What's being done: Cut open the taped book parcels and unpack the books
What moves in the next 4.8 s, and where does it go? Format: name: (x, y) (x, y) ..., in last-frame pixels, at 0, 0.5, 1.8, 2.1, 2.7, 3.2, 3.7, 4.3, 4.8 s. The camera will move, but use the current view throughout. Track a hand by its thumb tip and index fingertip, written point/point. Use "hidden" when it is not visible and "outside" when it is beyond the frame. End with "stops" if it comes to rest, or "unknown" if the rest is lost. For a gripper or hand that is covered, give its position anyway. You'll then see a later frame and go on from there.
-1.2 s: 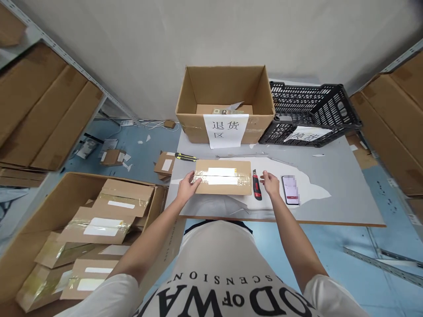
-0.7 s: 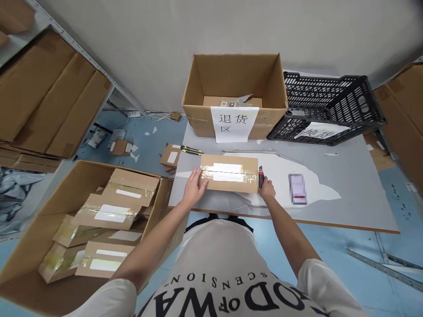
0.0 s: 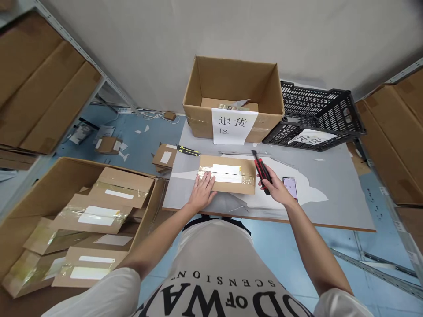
red and black utility knife: (262, 170) (215, 169) (217, 169) (227, 169) (270, 175) (276, 183) (269, 185) stops
left hand: (216, 192)/(216, 177) (216, 191)/(217, 179) (216, 191)/(216, 178) (216, 190)/(216, 179) (215, 189)/(216, 177) (214, 187)/(216, 175) (217, 192)/(211, 167) unknown
right hand: (263, 180)/(263, 164) (226, 172)/(212, 167) (227, 171)/(214, 168) (238, 172)/(223, 169) (292, 179)/(271, 175) (284, 192)/(278, 179) (272, 190)/(271, 179) stops

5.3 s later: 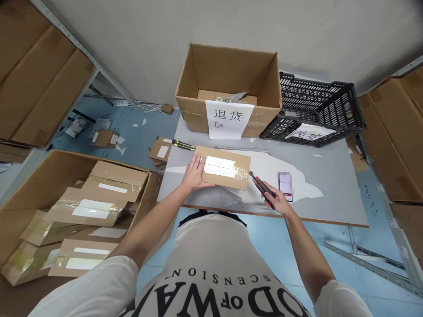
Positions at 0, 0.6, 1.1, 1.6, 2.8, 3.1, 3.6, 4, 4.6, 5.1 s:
red and black utility knife: (261, 188) (259, 200) (260, 207) (273, 188) (259, 187) (250, 202) (251, 199) (247, 175) (241, 141) (260, 166)
left hand: (213, 185)/(205, 158) (213, 183)/(205, 158) (213, 184)/(206, 158) (211, 186)/(202, 158) (208, 147)/(209, 149) (219, 144)/(218, 147) (216, 148)/(216, 141) (201, 191)/(202, 191) (208, 191)/(210, 190) (195, 166)/(193, 164)
right hand: (265, 193)/(263, 181) (263, 205)/(261, 192) (263, 213)/(261, 199) (273, 196)/(272, 188) (261, 188)/(259, 187) (252, 203)/(249, 200) (252, 204)/(252, 199) unknown

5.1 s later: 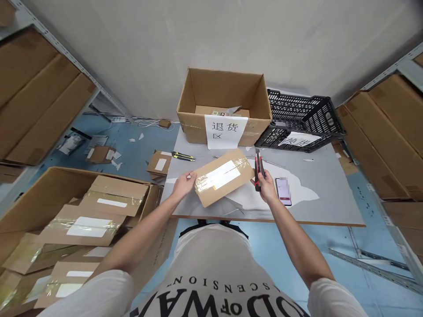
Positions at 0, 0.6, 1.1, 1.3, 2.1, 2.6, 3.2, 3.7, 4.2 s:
red and black utility knife: (258, 171) (251, 193) (258, 190) (258, 189) (260, 190) (261, 194) (258, 209) (272, 203) (258, 188)
left hand: (197, 175)/(195, 173) (199, 162)/(199, 158) (215, 175)/(209, 161) (218, 181)/(213, 164) (221, 196)/(218, 169) stops
right hand: (259, 173)/(258, 170) (250, 200)/(251, 193) (259, 194)/(257, 188) (259, 193)/(256, 187) (262, 193)/(257, 189) (263, 199)/(259, 193) (259, 213)/(254, 206) (275, 206)/(273, 200) (256, 197)/(262, 191)

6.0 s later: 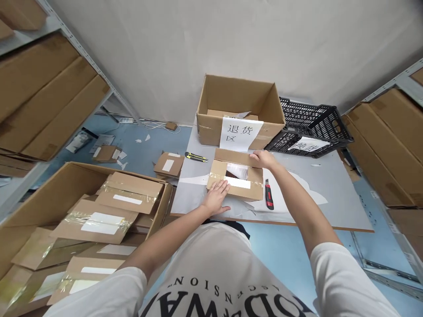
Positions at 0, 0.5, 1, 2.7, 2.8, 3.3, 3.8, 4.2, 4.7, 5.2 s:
small taped cardboard parcel: (235, 178) (237, 175) (235, 177) (236, 180) (236, 179) (235, 187) stops
white wrapping sheet: (238, 171) (238, 171) (238, 171) (238, 171) (238, 171) (238, 171) (238, 171) (238, 171) (229, 167) (230, 170)
left hand: (231, 209)/(231, 185) (228, 203)/(230, 184) (215, 186)/(220, 165) (229, 190)/(223, 185) (229, 190)/(223, 184) (214, 199)/(211, 167) (214, 201)/(209, 167) (218, 198)/(210, 167) stops
right hand: (251, 155)/(254, 158) (253, 159)/(255, 150) (248, 190)/(248, 175) unknown

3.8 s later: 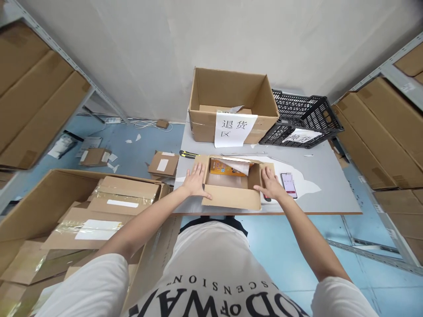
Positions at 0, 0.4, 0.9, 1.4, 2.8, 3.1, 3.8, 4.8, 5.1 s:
small taped cardboard parcel: (233, 182) (233, 183) (229, 182) (230, 183) hidden (256, 182) stops
orange book: (225, 169) (225, 169) (221, 170) (223, 170) (267, 157) (275, 161) (242, 160) (239, 145) (241, 144)
white wrapping sheet: (238, 166) (238, 166) (225, 163) (226, 166) (230, 153) (243, 153) (267, 198) (274, 131) (280, 128)
right hand: (255, 187)/(262, 169) (234, 176)/(228, 165) (233, 167)/(228, 162) (234, 173)/(229, 167) (280, 163)/(276, 161) (283, 163)/(275, 155) (268, 160)/(266, 148) (258, 158)/(257, 152) (260, 153)/(253, 147)

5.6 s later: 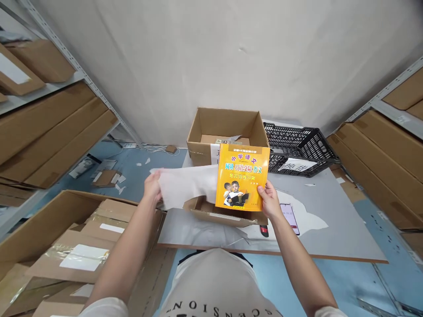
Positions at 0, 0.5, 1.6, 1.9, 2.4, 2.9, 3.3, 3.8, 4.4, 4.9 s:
small taped cardboard parcel: (215, 212) (215, 212) (215, 212) (215, 212) (215, 212) (215, 212) (215, 212) (215, 212) (215, 212) (225, 203)
orange book: (242, 177) (243, 183) (223, 176) (230, 180) (235, 180) (235, 174) (223, 181) (229, 184) (232, 175) (244, 129)
white wrapping sheet: (187, 184) (164, 186) stops
left hand: (162, 172)/(163, 174) (153, 194)/(145, 193) (210, 190)/(218, 183) (214, 191)/(217, 180) (218, 187)/(217, 175) (241, 207)/(234, 182) (219, 193)/(219, 184) (215, 195)/(219, 185) (218, 183)/(219, 175) (196, 188)/(197, 182)
right hand: (258, 186)/(257, 178) (260, 191)/(258, 185) (247, 189)/(245, 179) (251, 192)/(249, 181) (256, 194)/(256, 182) (242, 204)/(242, 188) (234, 208)/(232, 191) (251, 198)/(244, 190) (250, 187)/(248, 179) (255, 134)/(252, 131)

